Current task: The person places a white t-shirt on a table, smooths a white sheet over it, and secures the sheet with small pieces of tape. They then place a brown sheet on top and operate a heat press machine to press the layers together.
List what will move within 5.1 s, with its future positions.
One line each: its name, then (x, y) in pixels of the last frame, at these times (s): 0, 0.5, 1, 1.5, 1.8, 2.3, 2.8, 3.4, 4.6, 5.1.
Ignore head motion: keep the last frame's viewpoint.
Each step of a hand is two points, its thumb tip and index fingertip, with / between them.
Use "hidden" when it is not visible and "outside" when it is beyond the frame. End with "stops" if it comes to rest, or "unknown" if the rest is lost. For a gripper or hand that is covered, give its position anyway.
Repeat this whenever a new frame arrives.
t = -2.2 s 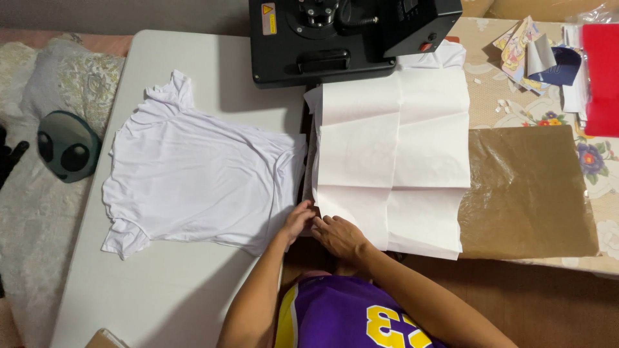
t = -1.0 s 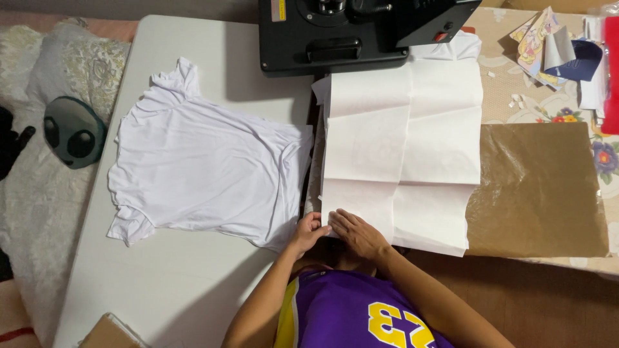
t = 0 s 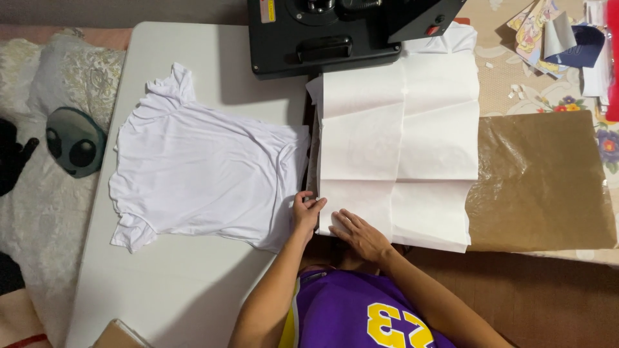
left hand: (326, 199)/(311, 194) (325, 198)/(318, 198) (326, 196)/(319, 197) (324, 196)/(320, 198) (325, 197)/(322, 200) (325, 194)/(309, 190) (391, 138)/(384, 117) (408, 127)/(386, 103) (417, 105)/(394, 84) (416, 101)/(393, 80)
right hand: (348, 242)/(331, 228) (348, 240)/(330, 228) (349, 240)/(330, 229) (348, 241)/(330, 228) (348, 240)/(331, 228) (354, 245)/(347, 222) (407, 202)/(409, 176) (430, 164)/(434, 137) (436, 38)/(434, 38) (443, 24)/(442, 25)

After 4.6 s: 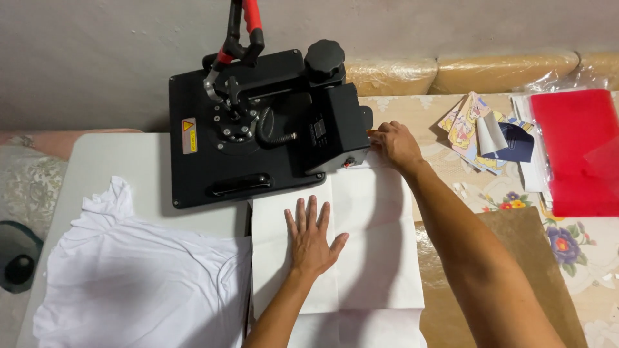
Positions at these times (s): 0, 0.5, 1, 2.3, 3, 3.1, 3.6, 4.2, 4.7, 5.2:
left hand: (348, 234)/(327, 205) (347, 227)/(326, 200) (348, 226)/(326, 198) (350, 225)/(326, 196) (343, 220)/(328, 195) (342, 219)/(328, 195) (343, 221)/(327, 197) (344, 221)/(329, 196) (346, 223)/(329, 198) (337, 222)/(322, 197)
right hand: (371, 143)/(370, 142) (374, 134)/(373, 134) (387, 145)/(387, 139) (380, 159)/(385, 152) (337, 223)/(350, 191) (337, 222)/(351, 190) (344, 194)/(366, 163) (343, 226)/(360, 193) (362, 216)/(386, 189) (433, 306)/(447, 276)

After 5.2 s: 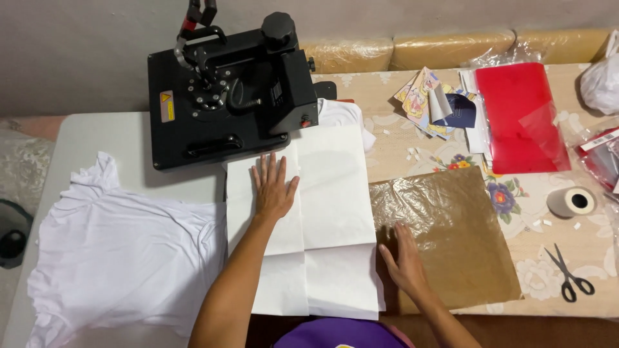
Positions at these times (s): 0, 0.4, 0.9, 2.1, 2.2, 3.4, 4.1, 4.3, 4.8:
left hand: (297, 177)/(284, 157) (263, 243)/(254, 233) (209, 160)/(196, 140) (277, 190)/(286, 171) (281, 194)/(289, 177) (346, 297)/(351, 294) (368, 304)/(369, 299) (369, 306)/(369, 301) (429, 294)/(429, 294)
right hand: (381, 247)/(395, 223) (385, 280)/(389, 265) (291, 272)/(290, 251) (363, 258)/(367, 244) (399, 278)/(406, 267) (527, 223)/(528, 215) (525, 222)/(525, 221) (521, 225)/(518, 223) (509, 221)/(513, 215)

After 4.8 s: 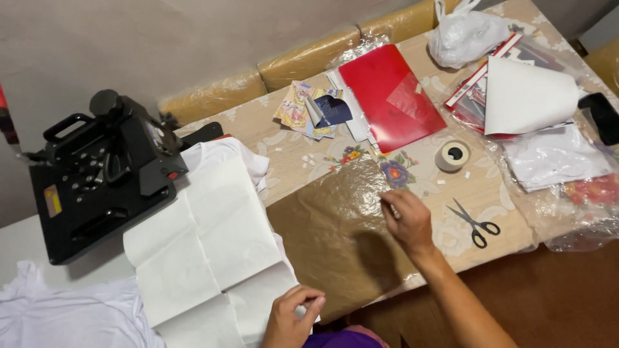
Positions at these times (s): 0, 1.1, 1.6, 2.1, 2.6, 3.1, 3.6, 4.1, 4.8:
small white tape piece: (392, 209) outside outside outside outside (388, 293) (368, 293) (226, 273) (203, 228)
left hand: (322, 299)/(325, 299) outside outside outside outside (295, 179)/(298, 178) (314, 225)/(323, 218) (227, 279)/(229, 270) (201, 225)/(203, 223)
right hand: (381, 202)/(380, 195) outside outside outside outside (389, 296)/(385, 295) (371, 298)/(371, 292) (228, 281)/(225, 270) (201, 269)/(196, 247)

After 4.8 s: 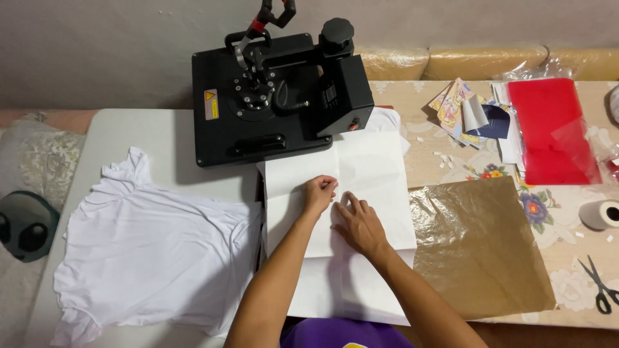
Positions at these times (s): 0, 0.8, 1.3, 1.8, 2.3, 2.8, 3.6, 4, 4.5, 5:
brown glossy sheet: (476, 246) (476, 246) (476, 246) (476, 246) (476, 246) (476, 246) (476, 246) (523, 288) (330, 234) (320, 239)
left hand: (336, 183)/(337, 182) (335, 179)/(328, 172) (344, 186)/(323, 179) (334, 182)/(318, 174) (326, 204)/(320, 209) (404, 289)/(399, 290) (377, 346)/(372, 347) outside (352, 297)/(325, 269) (301, 268)/(279, 264)
right hand: (337, 226)/(337, 204) (335, 226)/(337, 205) (335, 224)/(337, 205) (336, 226)/(336, 205) (486, 288)/(507, 308) (489, 298)/(494, 313) (493, 285)/(499, 294) (547, 279)/(553, 287) (286, 289)/(282, 284) (318, 249)/(324, 241)

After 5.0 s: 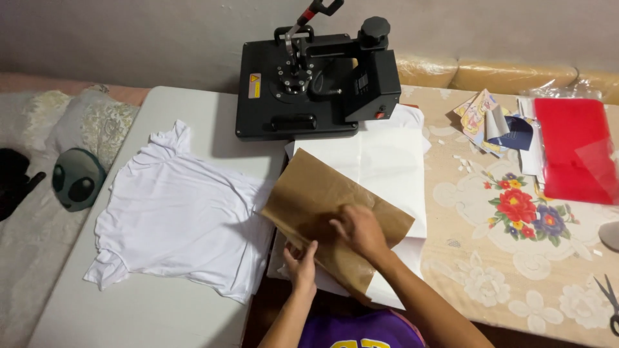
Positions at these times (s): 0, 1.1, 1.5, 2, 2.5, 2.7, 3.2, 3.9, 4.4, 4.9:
brown glossy sheet: (334, 220) (349, 215) (358, 189) (358, 179) (357, 166) (356, 165) (356, 168) (358, 167) (368, 170) (368, 170)
black heat press head: (309, 85) (309, 85) (309, 85) (309, 85) (309, 85) (309, 85) (309, 85) (309, 85) (308, 88) (313, 113)
left hand: (313, 242)/(293, 239) (331, 268)/(324, 259) (323, 239)/(315, 243) (304, 218)/(286, 221) (298, 204)/(287, 200) (296, 205)/(287, 201) (294, 202)/(288, 196) (289, 192)/(279, 181) (281, 131)/(284, 130) (312, 162)/(317, 155)
right hand: (332, 222)/(338, 216) (406, 220)/(417, 226) (426, 194)/(419, 186) (426, 181)/(420, 172) (421, 168)/(414, 154) (418, 156)/(408, 143) (421, 174)/(418, 165) (422, 178)/(425, 169) (362, 231)/(353, 221) (406, 251)/(404, 233)

